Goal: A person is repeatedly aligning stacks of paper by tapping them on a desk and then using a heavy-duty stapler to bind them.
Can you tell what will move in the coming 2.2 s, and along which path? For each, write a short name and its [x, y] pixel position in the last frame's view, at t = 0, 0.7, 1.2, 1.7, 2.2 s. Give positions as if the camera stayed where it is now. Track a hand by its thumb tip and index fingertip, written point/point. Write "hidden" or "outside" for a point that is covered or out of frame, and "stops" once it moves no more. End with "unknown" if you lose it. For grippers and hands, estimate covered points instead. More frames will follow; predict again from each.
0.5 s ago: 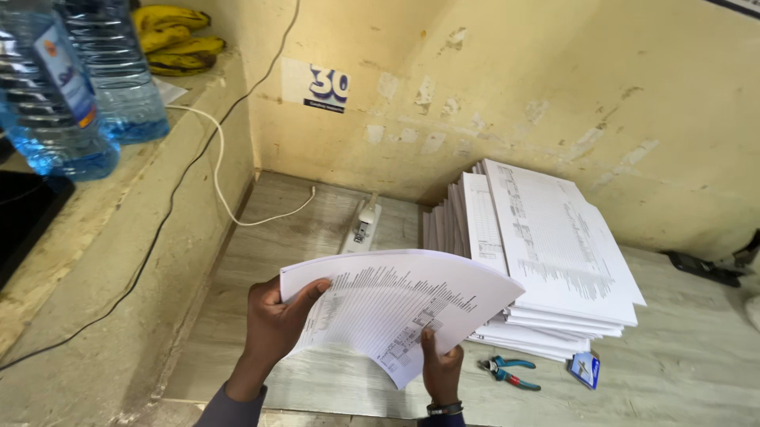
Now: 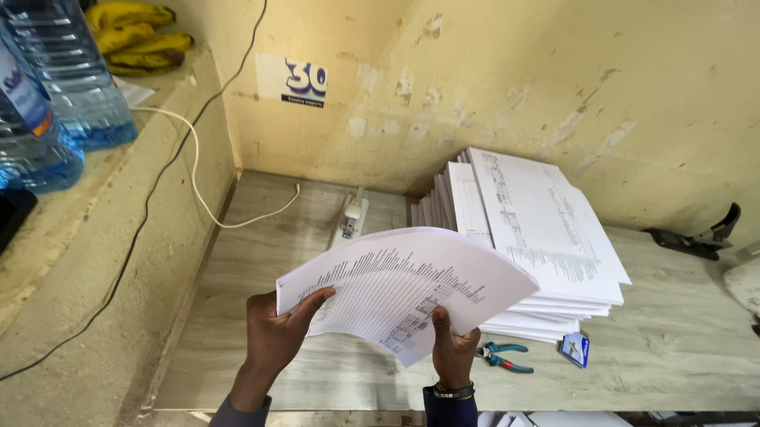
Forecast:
sheaf of printed paper sheets: [401, 288] [385, 308] [391, 307] [400, 315] [358, 315]
left hand: [330, 305]/[323, 312] [323, 291]/[319, 278] [402, 271]/[409, 253] [416, 273]/[421, 278] [307, 286]/[296, 266]
right hand: [438, 321]/[442, 313] [422, 339]/[421, 336] [421, 336]/[418, 331] [415, 343]/[414, 337] [472, 354]/[471, 327]

